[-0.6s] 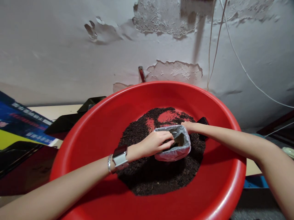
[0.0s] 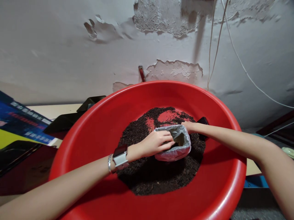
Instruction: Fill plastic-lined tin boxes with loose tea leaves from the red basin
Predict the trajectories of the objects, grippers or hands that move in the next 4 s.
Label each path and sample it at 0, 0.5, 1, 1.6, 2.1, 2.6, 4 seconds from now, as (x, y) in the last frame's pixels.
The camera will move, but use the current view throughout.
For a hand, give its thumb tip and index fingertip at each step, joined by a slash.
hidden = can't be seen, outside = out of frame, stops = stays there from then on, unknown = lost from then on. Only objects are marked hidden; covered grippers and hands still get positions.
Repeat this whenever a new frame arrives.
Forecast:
handful of dark tea leaves: hidden (180, 120) (167, 143) stops
left hand: (174, 143)/(172, 146) (172, 140)/(170, 142) (158, 118)/(157, 123) (165, 128)/(162, 135) stops
right hand: (180, 132)/(180, 132) (177, 121)/(178, 121) (162, 145)/(160, 143) (161, 149)/(161, 147) (163, 150)/(163, 148) (163, 151)/(165, 148) (163, 147)/(165, 145)

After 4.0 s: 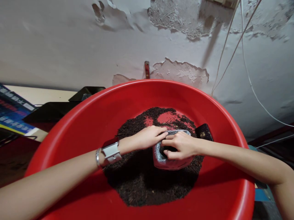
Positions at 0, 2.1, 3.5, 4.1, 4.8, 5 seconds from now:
handful of dark tea leaves: hidden (152, 119) (171, 147) stops
left hand: (168, 134)/(165, 139) (158, 125)/(153, 121) (174, 153)/(176, 147) (174, 151)/(175, 149) stops

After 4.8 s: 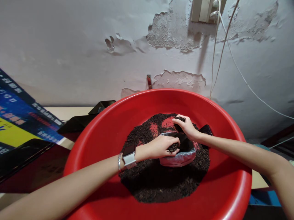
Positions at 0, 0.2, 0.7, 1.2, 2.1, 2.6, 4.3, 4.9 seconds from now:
left hand: (177, 150)/(177, 149) (177, 150)/(176, 150) (176, 150)/(175, 150) (176, 150)/(175, 150) (174, 150)/(176, 150) (175, 151)/(177, 152) (155, 122)/(155, 120) (156, 153)/(153, 144)
right hand: (172, 120)/(177, 124) (172, 120)/(177, 124) (171, 120)/(175, 125) (171, 121)/(175, 126) (173, 120)/(175, 129) (172, 123)/(175, 130) (181, 125)/(183, 127) unknown

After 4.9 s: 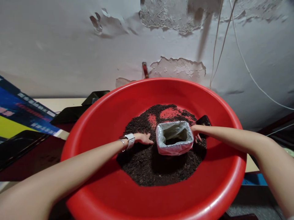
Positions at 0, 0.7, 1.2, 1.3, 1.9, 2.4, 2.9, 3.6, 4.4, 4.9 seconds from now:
handful of dark tea leaves: hidden hidden hidden hidden (158, 111) (168, 123) (170, 127) stops
handful of dark tea leaves: hidden hidden hidden hidden (183, 106) (176, 115) stops

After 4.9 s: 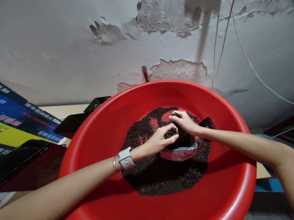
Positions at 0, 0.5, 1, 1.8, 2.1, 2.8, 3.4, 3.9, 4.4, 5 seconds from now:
handful of dark tea leaves: (176, 119) (176, 118) (176, 119) (177, 119) (177, 121) (178, 123) stops
left hand: (178, 135)/(176, 135) (178, 134)/(177, 134) (176, 137)/(177, 135) (177, 138)/(179, 136) (181, 150)/(186, 144) (167, 125)/(170, 131) (160, 122)/(156, 123) unknown
right hand: (169, 118)/(173, 121) (169, 117)/(174, 121) (169, 117)/(173, 121) (169, 117)/(174, 121) (170, 116)/(174, 121) (174, 115)/(177, 122) (174, 116)/(177, 124) (173, 117)/(177, 125) (174, 117)/(177, 125) (178, 123)/(174, 124)

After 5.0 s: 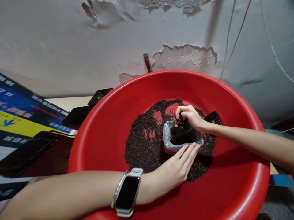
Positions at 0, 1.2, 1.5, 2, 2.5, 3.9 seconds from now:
left hand: (185, 165)/(198, 151) (190, 164)/(197, 152) (185, 129)/(187, 125) (166, 132)/(167, 129) (164, 150)/(170, 145) (165, 177)/(172, 161)
right hand: (183, 118)/(179, 119) (174, 126)/(168, 126) (187, 96)/(185, 100) (202, 137)/(201, 135) (202, 150)/(200, 148) (202, 187)/(191, 169)

